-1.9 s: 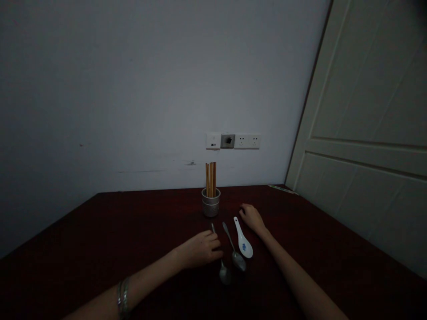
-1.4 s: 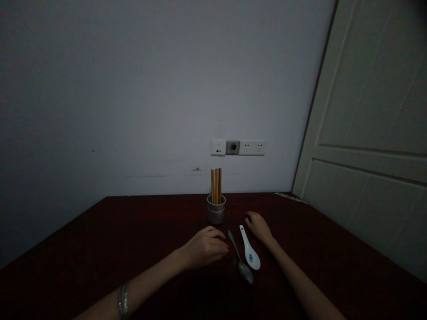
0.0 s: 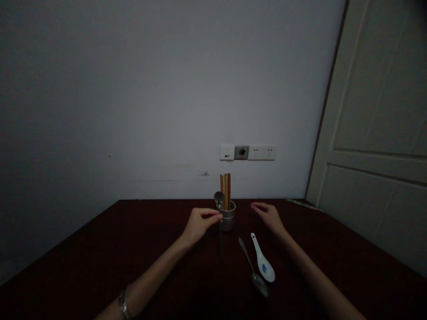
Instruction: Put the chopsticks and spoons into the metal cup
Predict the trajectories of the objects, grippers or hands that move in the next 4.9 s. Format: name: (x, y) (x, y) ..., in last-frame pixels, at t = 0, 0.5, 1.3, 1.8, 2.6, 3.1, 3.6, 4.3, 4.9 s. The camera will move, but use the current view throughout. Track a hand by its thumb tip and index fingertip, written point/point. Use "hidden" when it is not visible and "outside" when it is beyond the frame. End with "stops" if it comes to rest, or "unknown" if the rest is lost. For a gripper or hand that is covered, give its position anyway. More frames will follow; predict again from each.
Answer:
small round metal spoon: (220, 214) (223, 218) (224, 223) (227, 203) (222, 188) (221, 197) stops
left hand: (223, 216)/(223, 217) (225, 220)/(226, 219) (225, 222)/(227, 222) (218, 216)/(220, 213) (201, 220)/(202, 228) (200, 223)/(202, 229) stops
right hand: (253, 207)/(251, 206) (227, 215)/(225, 212) (225, 218)/(224, 218) (227, 200)/(228, 202) (222, 186)/(222, 188) (220, 197)/(221, 199) stops

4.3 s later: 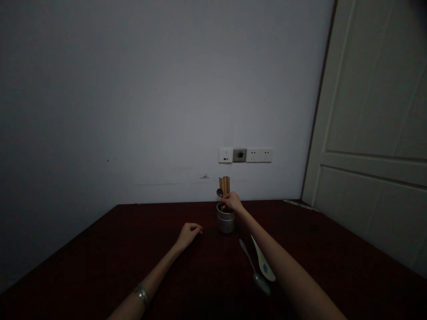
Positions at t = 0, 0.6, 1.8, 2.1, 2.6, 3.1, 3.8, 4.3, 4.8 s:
large oval metal spoon: (255, 272) (255, 272) (255, 272) (255, 272) (255, 272) (255, 272) (254, 269) (257, 265) (236, 211)
left hand: (200, 227)/(203, 231) (200, 228)/(203, 231) (201, 228)/(203, 231) (201, 228)/(204, 231) (202, 228)/(204, 232) (224, 252)/(223, 255) (255, 273)/(257, 271) (254, 268)/(253, 269) (240, 213)/(239, 215)
right hand: (220, 200)/(220, 203) (220, 202)/(220, 203) (235, 192)/(234, 194) (260, 210)/(259, 213) (268, 224)/(267, 226) (267, 225)/(266, 227) stops

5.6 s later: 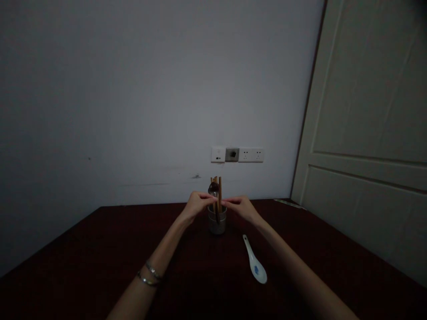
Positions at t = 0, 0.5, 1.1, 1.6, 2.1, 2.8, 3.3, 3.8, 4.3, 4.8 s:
left hand: (218, 200)/(217, 202) (214, 192)/(214, 194) (192, 186)/(194, 187) (193, 189)/(195, 191) (218, 216)/(213, 202) (222, 221)/(218, 207) (221, 223)/(218, 208) (207, 221)/(203, 210) (243, 237)/(241, 242) (253, 235)/(247, 244)
right hand: (222, 203)/(220, 203) (212, 196)/(211, 198) (215, 196)/(215, 197) (215, 207)/(216, 206) (216, 209)/(215, 208) (219, 208)/(219, 207) (233, 205)/(233, 208) (254, 219)/(253, 220) stops

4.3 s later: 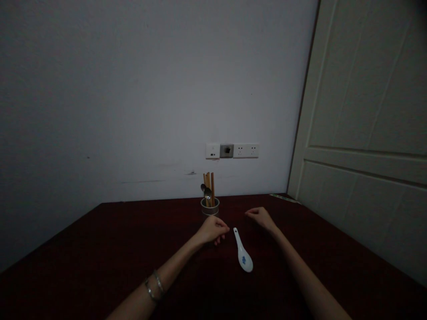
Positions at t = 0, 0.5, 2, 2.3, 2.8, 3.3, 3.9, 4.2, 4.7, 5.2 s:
white ceramic spoon: (243, 252) (242, 252) (210, 191) (208, 190) (211, 181) (217, 184) (213, 197) (212, 202) stops
left hand: (231, 229)/(230, 234) (242, 228)/(236, 236) (207, 175)/(203, 185) (205, 174)/(202, 184) (196, 175)/(197, 179) (189, 176)/(193, 179) (188, 179)/(192, 181) (188, 180)/(193, 182) (190, 182)/(194, 185) (191, 185)/(195, 187)
right hand: (247, 214)/(246, 216) (246, 215)/(244, 216) (221, 200)/(219, 200) (215, 199)/(214, 202) (222, 179)/(220, 181) (221, 172)/(223, 174) (213, 187)/(216, 189) (211, 193)/(213, 193) (211, 199)/(214, 199) (211, 200)/(213, 200)

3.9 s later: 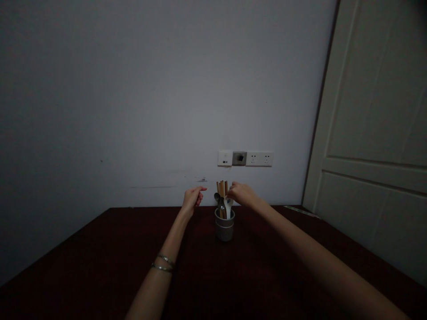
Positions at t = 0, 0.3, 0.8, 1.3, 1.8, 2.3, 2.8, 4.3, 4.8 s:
white ceramic spoon: (228, 207) (226, 212) stops
left hand: (203, 187)/(206, 190) (203, 188)/(206, 191) (204, 191)/(208, 193) (204, 193)/(208, 195) (205, 194)/(209, 197) (204, 196)/(208, 197) (203, 198)/(207, 200) stops
right hand: (229, 197)/(230, 198) (226, 204)/(228, 202) (226, 209)/(228, 209) (226, 211)/(227, 211) (228, 211)/(228, 210) (233, 200)/(233, 200) (230, 188)/(229, 189) (227, 194)/(227, 192) (250, 223)/(246, 218)

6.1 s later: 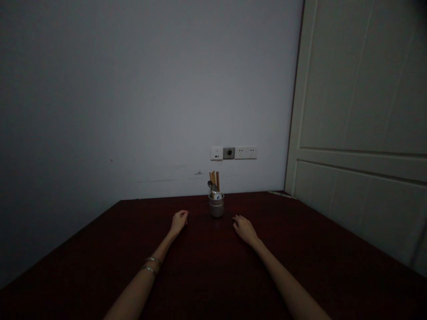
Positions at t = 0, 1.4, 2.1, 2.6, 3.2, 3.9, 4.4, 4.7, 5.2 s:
small round metal spoon: (210, 186) (210, 186) (211, 185) (209, 184) (161, 185) (120, 203) (116, 208) stops
large oval metal spoon: (213, 190) (213, 190) (215, 189) (212, 189) (165, 189) (126, 208) (122, 211) stops
white ceramic spoon: (218, 196) (218, 196) (219, 196) (217, 196) (170, 196) (132, 215) (129, 218) stops
metal cup: (216, 206) hidden (218, 206) (215, 205) (169, 207) (131, 227) stops
bunch of wooden chopsticks: (215, 181) (215, 181) (217, 182) (215, 181) (168, 181) (129, 196) (124, 200) stops

